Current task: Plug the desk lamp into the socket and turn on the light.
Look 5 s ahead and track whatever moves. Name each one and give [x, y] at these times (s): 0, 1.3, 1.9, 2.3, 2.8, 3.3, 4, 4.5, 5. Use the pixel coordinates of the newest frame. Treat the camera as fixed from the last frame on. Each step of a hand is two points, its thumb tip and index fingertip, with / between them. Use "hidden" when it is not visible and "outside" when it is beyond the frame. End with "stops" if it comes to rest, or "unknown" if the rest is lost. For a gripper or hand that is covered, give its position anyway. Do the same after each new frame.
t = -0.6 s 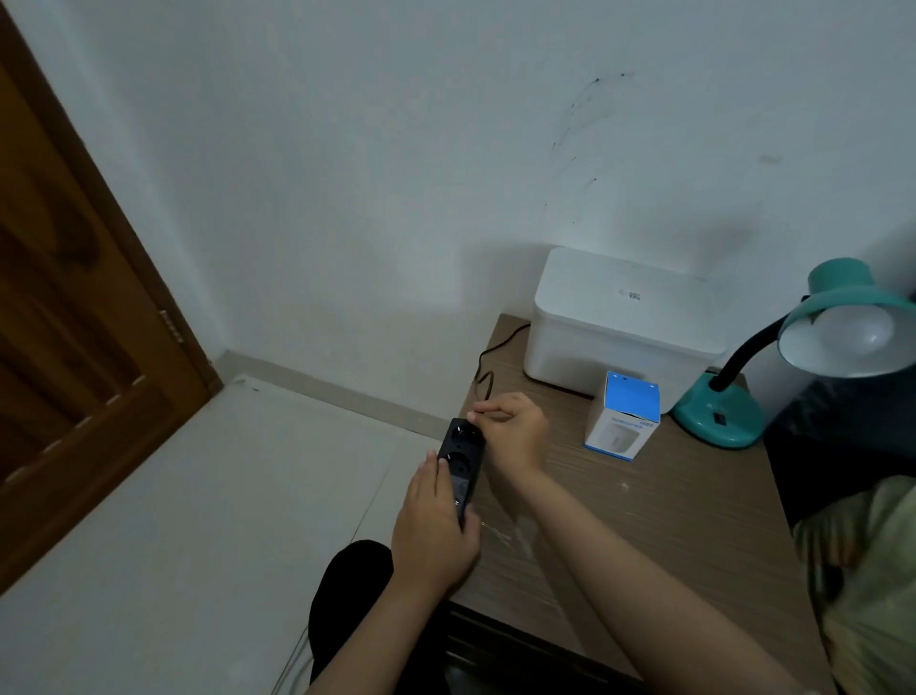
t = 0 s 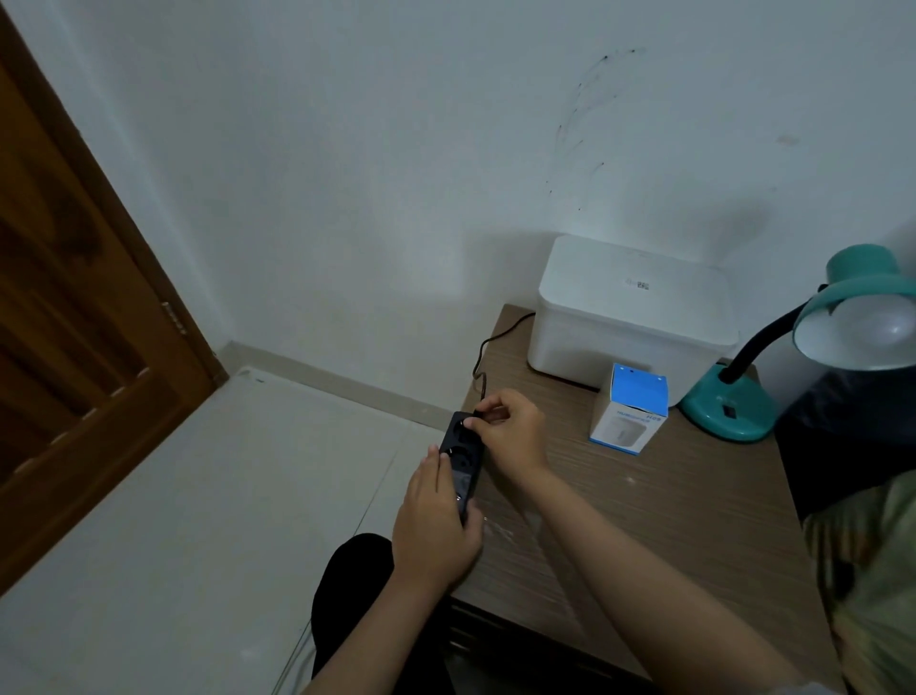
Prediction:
left hand: [473, 501]/[443, 450] [474, 502]/[444, 452] [474, 503]/[444, 453] [473, 504]/[443, 454] [472, 505]/[442, 456] [629, 539]/[612, 477] [722, 453]/[702, 407] [716, 448]/[701, 407] [714, 450]/[694, 412]
right hand: [466, 423]/[477, 413] [466, 425]/[470, 415] [466, 431]/[467, 420] [464, 429]/[468, 417] [470, 436]/[473, 421] [672, 495]/[669, 482] [737, 428]/[745, 403] [731, 429]/[730, 409] [733, 433]/[727, 417]

